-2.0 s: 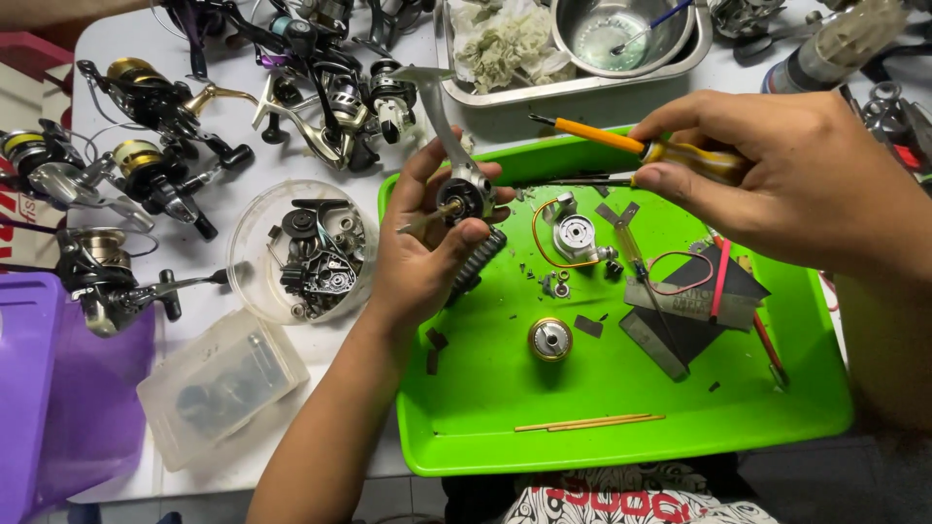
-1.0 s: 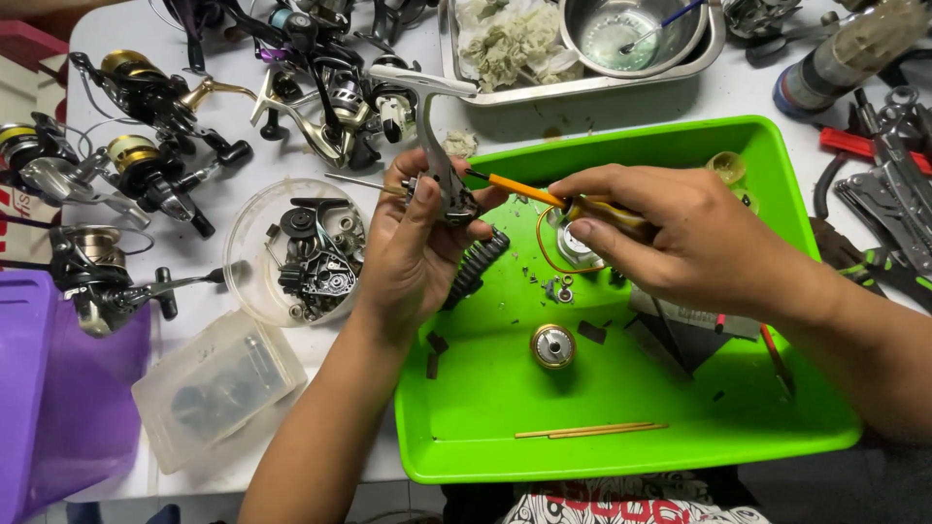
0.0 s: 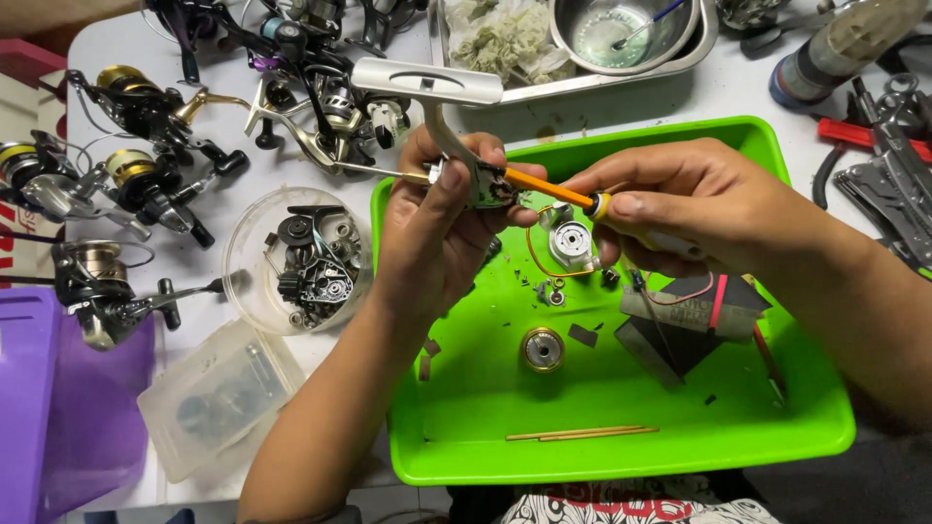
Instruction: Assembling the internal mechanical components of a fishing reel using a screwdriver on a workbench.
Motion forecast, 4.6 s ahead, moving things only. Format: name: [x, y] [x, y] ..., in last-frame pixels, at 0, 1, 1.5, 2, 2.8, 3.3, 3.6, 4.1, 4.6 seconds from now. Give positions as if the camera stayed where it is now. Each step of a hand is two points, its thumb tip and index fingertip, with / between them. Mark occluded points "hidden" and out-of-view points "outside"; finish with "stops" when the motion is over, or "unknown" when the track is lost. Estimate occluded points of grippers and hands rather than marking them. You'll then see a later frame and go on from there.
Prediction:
orange and yellow screwdriver: [599, 207] [596, 179] [593, 182] [592, 181] [589, 176] [589, 177] [591, 171] [593, 171] [586, 172]
left hand: [459, 173]/[466, 152] [466, 167]/[470, 152] [470, 162]/[479, 154] [468, 160]/[476, 158] [495, 164]/[478, 149] stops
right hand: [614, 206]/[563, 195] [588, 198]/[585, 160] [594, 195]/[577, 173] [590, 201]/[574, 164] [588, 206]/[574, 167] [588, 203]/[573, 166] [584, 198]/[584, 163] [590, 198]/[577, 160] [602, 184]/[574, 157]

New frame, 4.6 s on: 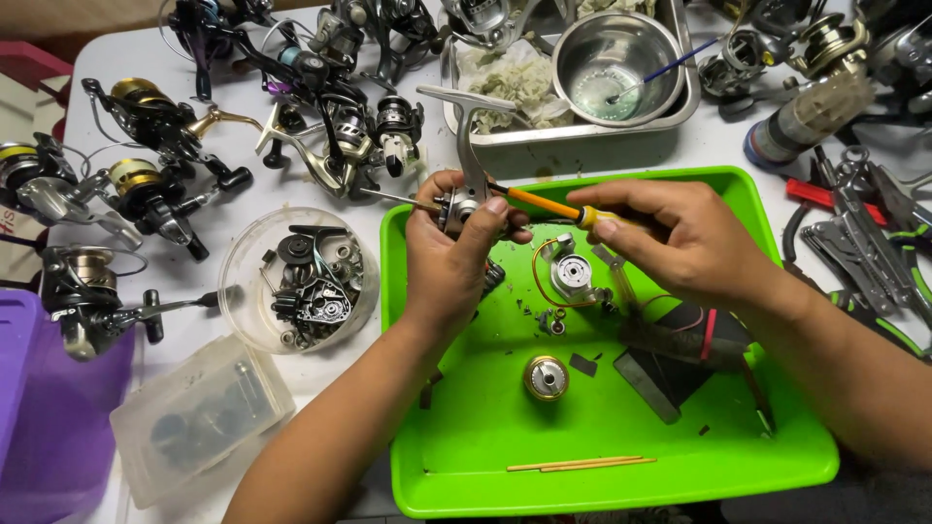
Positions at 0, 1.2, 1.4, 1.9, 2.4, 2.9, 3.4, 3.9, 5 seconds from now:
orange and yellow screwdriver: [582, 217] [586, 222] [588, 221] [583, 219] [581, 212] [575, 220] [570, 229] [586, 244] [587, 236]
left hand: [497, 205]/[464, 182] [507, 212]/[485, 191] [507, 212]/[483, 191] [506, 214]/[477, 195] [487, 205]/[462, 185] [463, 200]/[473, 183] [467, 204]/[468, 192] [466, 205]/[463, 200] [474, 203]/[465, 197]
right hand: [598, 229]/[572, 202] [603, 223]/[573, 207] [594, 232]/[576, 204] [590, 241]/[574, 211] [587, 235]/[571, 203] [591, 242]/[569, 207] [588, 257]/[556, 220] [609, 248]/[554, 234] [599, 243]/[556, 221]

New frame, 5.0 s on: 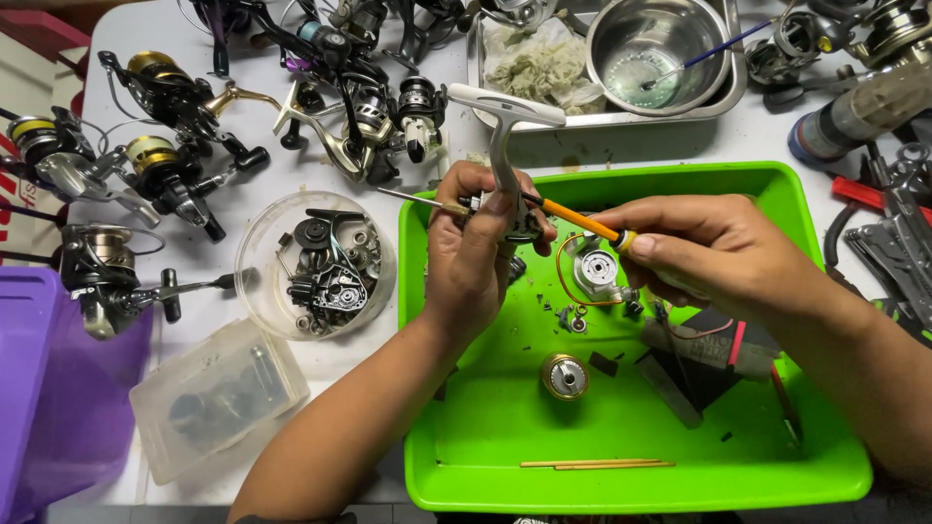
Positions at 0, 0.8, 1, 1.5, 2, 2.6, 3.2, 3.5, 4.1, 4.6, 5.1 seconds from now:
right hand: [636, 248]/[589, 221] [624, 259]/[599, 223] [623, 259]/[605, 225] [626, 264]/[604, 226] [615, 264]/[596, 215] [612, 263]/[607, 216] [620, 262]/[604, 212] [633, 252]/[606, 240] [629, 253]/[620, 238] [625, 249]/[621, 232] [623, 250]/[627, 228]

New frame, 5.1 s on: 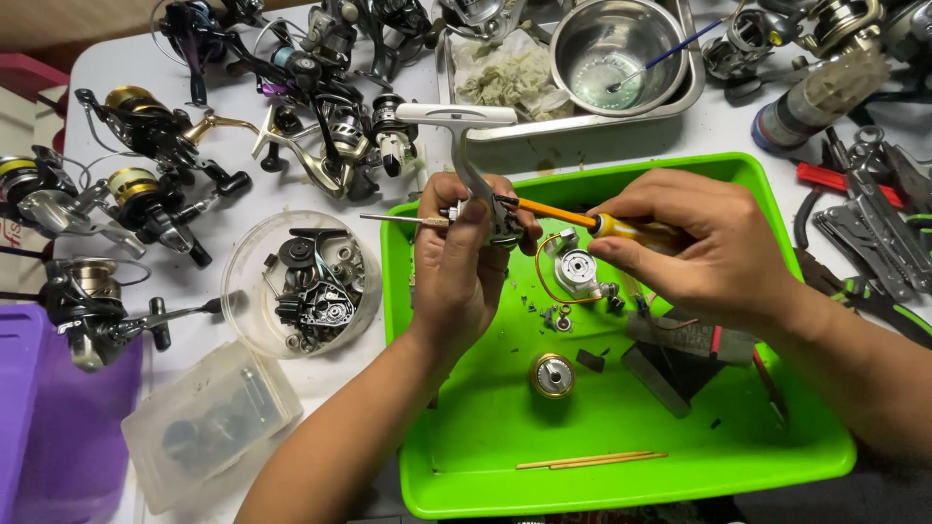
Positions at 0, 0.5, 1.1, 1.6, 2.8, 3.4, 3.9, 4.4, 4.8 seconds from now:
right hand: [592, 247]/[595, 225] [594, 246]/[593, 229] [603, 243]/[575, 224] [604, 238]/[567, 221] [600, 233]/[583, 236] [597, 238]/[590, 231] [602, 238]/[588, 218] [595, 242]/[592, 207] [598, 240]/[591, 216]

